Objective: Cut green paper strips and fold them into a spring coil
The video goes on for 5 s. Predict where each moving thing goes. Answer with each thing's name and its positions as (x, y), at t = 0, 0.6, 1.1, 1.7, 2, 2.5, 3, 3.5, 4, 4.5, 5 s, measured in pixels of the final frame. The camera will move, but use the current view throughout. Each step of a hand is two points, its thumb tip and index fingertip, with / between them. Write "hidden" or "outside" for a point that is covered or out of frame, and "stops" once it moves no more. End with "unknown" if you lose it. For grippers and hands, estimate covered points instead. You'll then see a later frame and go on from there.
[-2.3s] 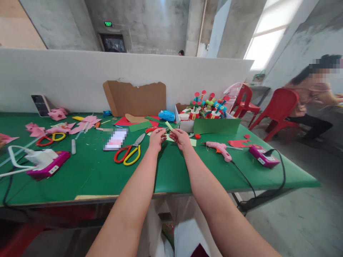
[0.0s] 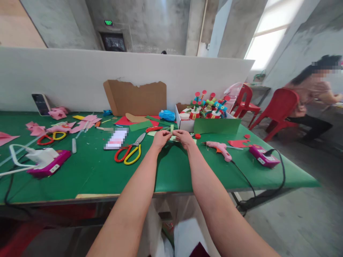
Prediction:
left hand: (175, 133)/(172, 136) (175, 134)/(172, 135) (178, 139)/(174, 140) (177, 137)/(173, 137) (176, 136)/(173, 137) (176, 136)/(173, 137) (177, 136)/(173, 138) (178, 138)/(174, 139) (170, 128)/(167, 129) (173, 130)/(171, 131) (174, 130)/(171, 133)
right hand: (171, 131)/(172, 132) (178, 124)/(176, 128) (175, 129)/(172, 131) (173, 129)/(171, 133) (174, 129)/(171, 133) (173, 129)/(171, 134) (174, 130)/(171, 133) (177, 126)/(176, 128) (171, 125)/(172, 128) stops

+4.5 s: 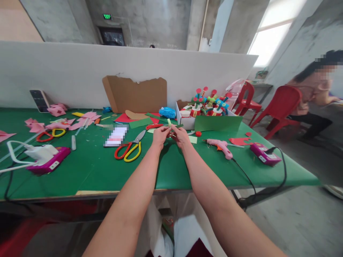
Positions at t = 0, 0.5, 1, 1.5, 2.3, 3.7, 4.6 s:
left hand: (173, 127)/(171, 129) (175, 128)/(172, 130) (175, 129)/(173, 131) (176, 129)/(173, 131) (174, 134)/(172, 136) (175, 132)/(172, 133) (171, 124)/(170, 129)
right hand: (169, 123)/(172, 128) (170, 124)/(172, 127) (171, 122)/(170, 126) (173, 122)/(171, 124) (172, 132)/(172, 131) (186, 118)/(185, 122) (171, 126)/(174, 129)

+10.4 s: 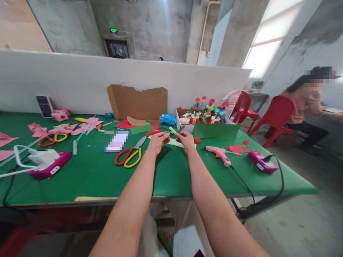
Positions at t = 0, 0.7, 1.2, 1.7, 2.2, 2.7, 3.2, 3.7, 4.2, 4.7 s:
folded light and dark green paper strips: (175, 133) (175, 133) (172, 132) (169, 133) (170, 134) (175, 131) (177, 131) (176, 132) (176, 131) (163, 121)
left hand: (171, 133)/(169, 134) (170, 132)/(171, 134) (172, 132)/(170, 133) (172, 133)/(169, 135) (162, 129)/(164, 136) (173, 137)/(174, 141) (171, 147)/(177, 146) (170, 148)/(175, 149) (169, 151)/(166, 144) outside/(263, 256)
right hand: (174, 132)/(178, 135) (174, 132)/(178, 135) (172, 132)/(176, 133) (168, 134)/(173, 136) (170, 133)/(174, 135) (174, 130)/(179, 133) (176, 129)/(180, 132) (175, 129)/(179, 133) (175, 129)/(179, 133) (160, 119)/(166, 121)

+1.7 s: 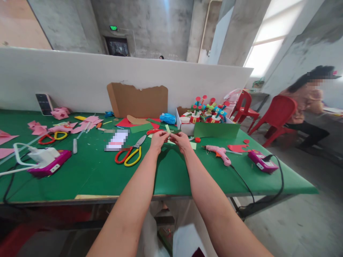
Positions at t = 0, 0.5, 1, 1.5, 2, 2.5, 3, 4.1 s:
folded light and dark green paper strips: (169, 132) (170, 133) (175, 130) (177, 130) (176, 131) (176, 130) (163, 120) (169, 133)
left hand: (172, 132)/(169, 134) (162, 127)/(164, 135) (173, 135)/(174, 140) (171, 145)/(177, 145) (170, 147)/(175, 148) (169, 150)/(166, 143) (235, 256)/(262, 254) (165, 134)/(166, 132)
right hand: (169, 133)/(173, 135) (170, 132)/(174, 134) (175, 129)/(179, 132) (176, 128)/(180, 131) (175, 128)/(180, 131) (175, 128)/(179, 132) (161, 118)/(167, 120) (169, 133)/(171, 135)

